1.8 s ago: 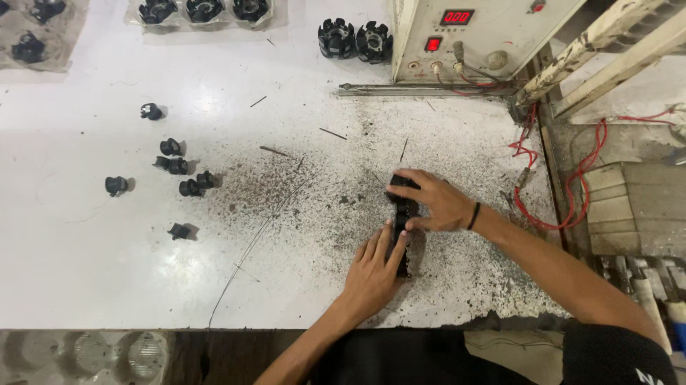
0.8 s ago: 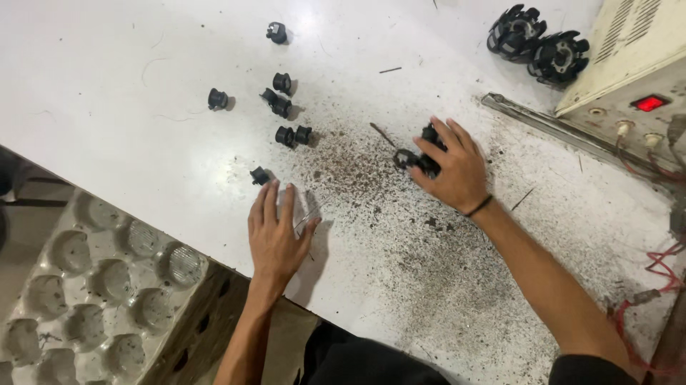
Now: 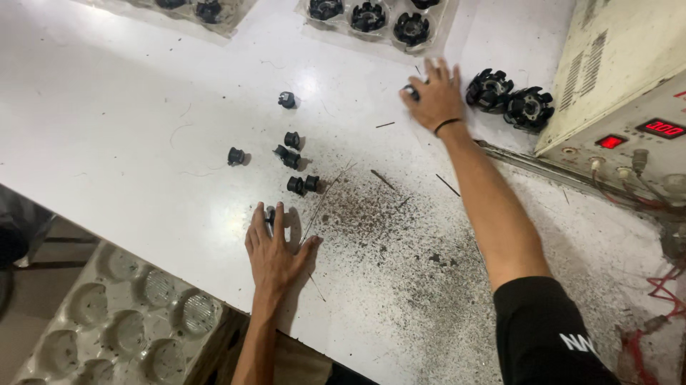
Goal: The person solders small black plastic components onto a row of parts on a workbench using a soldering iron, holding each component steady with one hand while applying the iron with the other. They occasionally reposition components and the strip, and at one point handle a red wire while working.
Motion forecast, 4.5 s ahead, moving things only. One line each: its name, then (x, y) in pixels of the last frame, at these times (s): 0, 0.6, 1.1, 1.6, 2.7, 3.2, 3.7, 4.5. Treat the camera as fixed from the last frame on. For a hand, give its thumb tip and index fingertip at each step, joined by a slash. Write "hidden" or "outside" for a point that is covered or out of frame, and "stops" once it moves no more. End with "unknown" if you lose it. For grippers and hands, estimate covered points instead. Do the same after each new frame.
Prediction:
bunch of black plastic bobbins: (418, 93) (508, 4) (508, 4) (508, 4) hidden hidden hidden hidden
small black bobbin: (236, 156) hidden hidden hidden hidden (536, 267) (497, 248) (501, 267)
small black bobbin: (296, 185) (296, 185) hidden hidden hidden hidden (530, 306) (536, 281)
small black bobbin: (286, 99) (286, 99) (296, 103) hidden hidden hidden (594, 278) (594, 278)
small black bobbin: (312, 183) hidden hidden hidden (518, 254) (588, 294) (610, 315) (610, 315)
left hand: (315, 240)/(278, 204) (276, 111)/(246, 84) (303, 82)/(311, 69) (281, 164)/(250, 124) (408, 209)/(408, 173) (526, 275)/(544, 256) (495, 256)/(502, 240) (499, 278)/(518, 259)
right hand: (387, 86)/(399, 77) (281, 235)/(295, 163) (259, 187)/(291, 110) (262, 177)/(247, 117) (504, 255)/(511, 236) (554, 293)/(575, 270) (519, 314)/(535, 302) (530, 288)/(538, 271)

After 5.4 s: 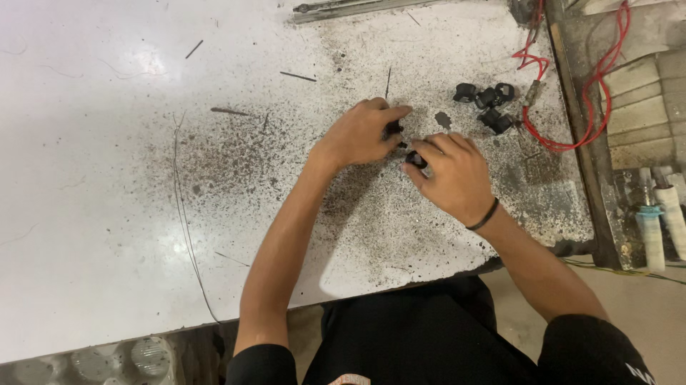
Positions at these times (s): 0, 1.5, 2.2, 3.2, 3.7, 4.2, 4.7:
small black bobbin: (416, 159) (390, 140) (391, 144) stops
small black bobbin: (465, 93) (398, 175) (391, 157) (394, 160) stops
small black bobbin: (490, 118) (490, 118) (437, 171) (395, 171) (396, 176) stops
small black bobbin: (486, 98) (486, 98) (486, 98) (417, 198) (394, 196) stops
small black bobbin: (503, 92) (503, 92) (503, 92) (503, 92) (502, 93) (402, 217) (405, 215)
small black bobbin: (501, 124) (501, 124) (501, 124) (501, 124) (501, 124) (501, 124) (474, 170)
left hand: (394, 138)/(407, 113) (386, 156)/(401, 115) (388, 179)/(398, 114) (394, 193)/(405, 112) (390, 190)/(392, 107) (388, 205)/(393, 201) (396, 228)/(399, 215)
right hand: (405, 166)/(414, 151) (400, 177)/(404, 175) (428, 183)/(437, 166) (417, 208)/(423, 196) (495, 106)/(499, 103) (399, 232)/(411, 232) (457, 173)/(456, 159)

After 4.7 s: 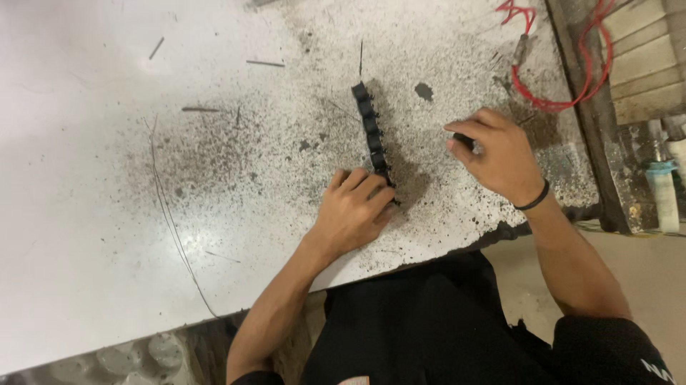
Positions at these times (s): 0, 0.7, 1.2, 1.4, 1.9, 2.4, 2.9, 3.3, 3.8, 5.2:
small black bobbin: (463, 140) (443, 156) (432, 153) (424, 183) (391, 214) (387, 207) stops
white soldering iron with teal collar: (660, 169) (660, 169) (660, 169) hidden hidden hidden outside (491, 216) (441, 224) (404, 243)
long thin solder wire: (168, 219) (168, 219) (168, 219) (168, 219) (168, 219) (240, 242) (310, 264) (365, 282) hidden (338, 283)
left hand: (388, 209)/(389, 195) (381, 206)/(383, 201) (381, 208)/(385, 200) (381, 208)/(385, 202) (381, 205)/(384, 198) (145, 120)/(135, 109) (304, 219)/(312, 218) (490, 241)/(497, 231) (488, 258)/(494, 250) (411, 245)/(410, 229)
right hand: (448, 144)/(447, 129) (453, 173)/(445, 157) (431, 168)/(436, 151) (434, 197)/(432, 189) (399, 227)/(407, 218) unknown

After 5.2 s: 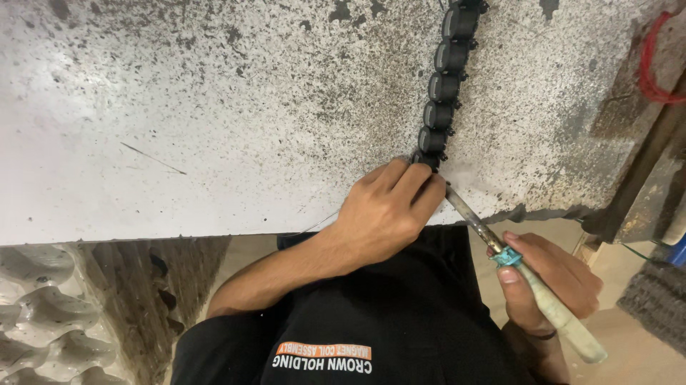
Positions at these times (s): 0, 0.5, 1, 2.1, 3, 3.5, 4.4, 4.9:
white soldering iron with teal collar: (506, 257) (529, 233) (522, 233) (529, 204) (554, 173) (570, 155) (564, 119) (576, 111)
left hand: (422, 201)/(432, 183) (416, 176)/(431, 152) (424, 180)/(433, 160) (430, 150)/(436, 137) (430, 117)/(439, 106) (426, 109)/(455, 87) (435, 86)/(450, 67) (438, 49)/(453, 32)
right hand: (504, 260)/(512, 234) (540, 243)/(533, 213) (523, 239)/(524, 213) (530, 210)/(539, 182) (560, 178)/(558, 150) (583, 159)/(571, 134) (573, 126)/(575, 103) (596, 120)/(581, 99)

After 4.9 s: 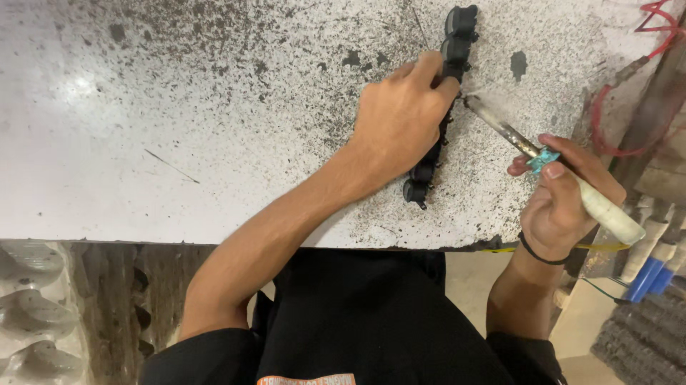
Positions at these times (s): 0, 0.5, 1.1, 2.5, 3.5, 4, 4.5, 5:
white soldering iron with teal collar: (542, 160) (536, 147) (558, 134) (575, 94) (571, 69) (541, 86) (513, 83) (515, 87)
long thin solder wire: hidden hidden hidden (320, 209) (327, 207) (323, 196) (296, 190) (303, 193)
left hand: (430, 100)/(443, 88) (433, 106)/(441, 95) (484, 57)/(512, 29) outside (451, 42)/(464, 25) outside (416, 20)/(426, 17) (431, 9)/(435, 11)
right hand: (558, 169)/(546, 151) (538, 152)/(542, 133) (576, 135)/(560, 115) (590, 100)/(576, 83) (579, 70)/(576, 45) (565, 87)/(557, 65) (517, 95)/(525, 70) (522, 98)/(527, 71)

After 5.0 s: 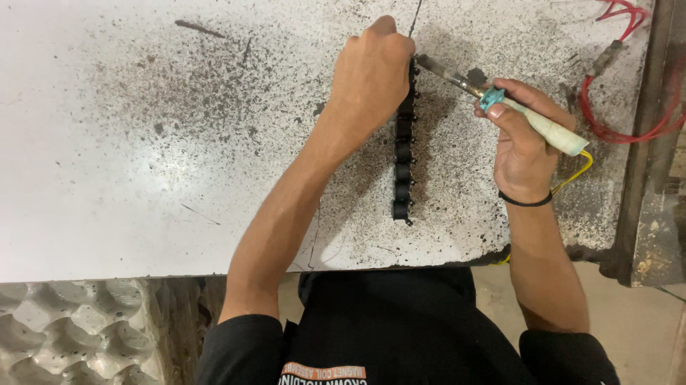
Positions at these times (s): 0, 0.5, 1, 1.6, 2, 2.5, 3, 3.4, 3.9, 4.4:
white soldering iron with teal collar: (492, 101) (500, 96) (499, 95) (514, 122) (493, 128) (500, 125) (503, 126) (506, 124) (503, 126) (501, 155)
long thin solder wire: (317, 227) (319, 225) (319, 225) (308, 231) (315, 234) (323, 236) (320, 238) (325, 235) (324, 236) (319, 242)
left hand: (399, 54)/(404, 55) (403, 62)/(402, 61) (398, 56)/(403, 58) (389, 67)/(392, 61) (402, 82)/(405, 78) (403, 84)/(410, 81) (413, 85)/(415, 81) (409, 79)/(416, 76) (410, 81)/(414, 78) (397, 99)/(403, 91)
right hand: (501, 109)/(500, 84) (508, 103)/(507, 81) (508, 104)/(508, 79) (527, 128)/(526, 104) (503, 136)/(505, 114) (510, 134)/(510, 112) (515, 134)/(515, 110) (517, 133)/(517, 109) (515, 136)/(515, 110) (515, 163)/(516, 140)

